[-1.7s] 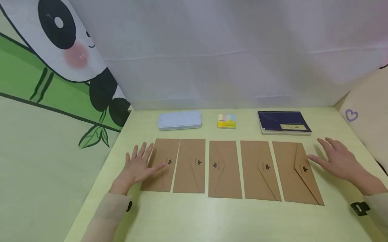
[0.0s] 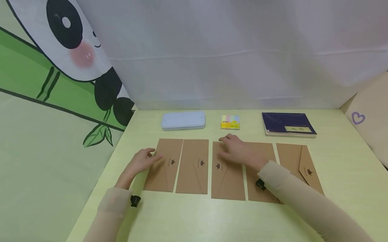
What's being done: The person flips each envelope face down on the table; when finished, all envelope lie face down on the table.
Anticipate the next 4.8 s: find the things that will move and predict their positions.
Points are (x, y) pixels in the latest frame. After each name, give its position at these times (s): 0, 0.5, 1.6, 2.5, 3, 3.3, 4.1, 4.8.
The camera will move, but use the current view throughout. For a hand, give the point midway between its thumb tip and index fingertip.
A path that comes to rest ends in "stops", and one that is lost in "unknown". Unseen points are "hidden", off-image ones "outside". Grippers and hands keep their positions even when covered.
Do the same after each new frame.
left hand: (153, 152) (153, 158) (151, 161) (151, 162) (151, 162) (151, 162) (149, 161) (147, 155)
right hand: (213, 146) (191, 157) (171, 166) stops

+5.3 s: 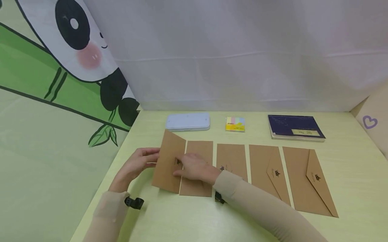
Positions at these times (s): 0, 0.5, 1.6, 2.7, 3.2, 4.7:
left hand: (157, 152) (164, 153) (171, 158) (161, 156) (156, 158) (153, 161)
right hand: (170, 167) (166, 160) (166, 154) (172, 155) (174, 162) (174, 164)

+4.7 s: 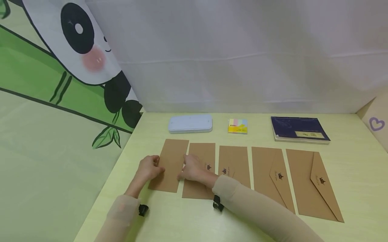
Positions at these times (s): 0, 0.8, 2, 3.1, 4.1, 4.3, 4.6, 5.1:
left hand: (156, 162) (177, 165) (183, 170) (182, 170) (182, 170) (183, 170) (184, 168) (186, 167)
right hand: (176, 166) (188, 165) (205, 168) (204, 161) (206, 158) (207, 158) (206, 158) (204, 154)

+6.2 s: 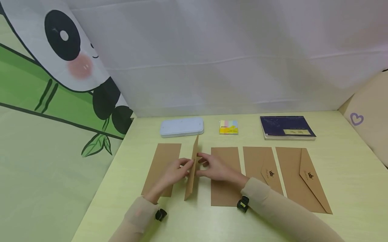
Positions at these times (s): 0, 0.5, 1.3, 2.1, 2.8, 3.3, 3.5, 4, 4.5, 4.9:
left hand: (188, 161) (187, 159) (179, 159) (175, 156) (177, 165) (175, 173) (177, 172) (178, 173) (179, 173) (180, 167)
right hand: (190, 163) (187, 163) (187, 161) (192, 163) (196, 166) (195, 167) (196, 167) (196, 167) (196, 167) (202, 164)

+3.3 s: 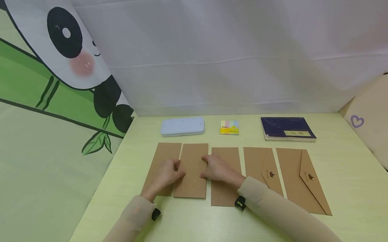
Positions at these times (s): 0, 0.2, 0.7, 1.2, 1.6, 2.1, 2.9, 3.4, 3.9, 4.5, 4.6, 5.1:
left hand: (175, 172) (177, 172) (178, 172) (179, 172) (180, 166) (190, 169) (207, 172) (211, 174) stops
right hand: (196, 166) (196, 167) (196, 167) (196, 167) (202, 164) (216, 162) (229, 167) (232, 165) (232, 165) (232, 164) (232, 162) (234, 158)

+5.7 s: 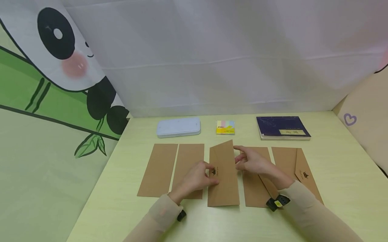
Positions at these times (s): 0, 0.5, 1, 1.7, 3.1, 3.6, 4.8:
brown paper envelope: (223, 173) (223, 173) (222, 173) (223, 170) (219, 168) (218, 166) (223, 169)
left hand: (212, 175) (213, 173) (213, 170) (216, 166) (213, 154) (205, 149) (204, 165)
right hand: (229, 156) (229, 157) (225, 161) (220, 168) (214, 167) (216, 166) (223, 169)

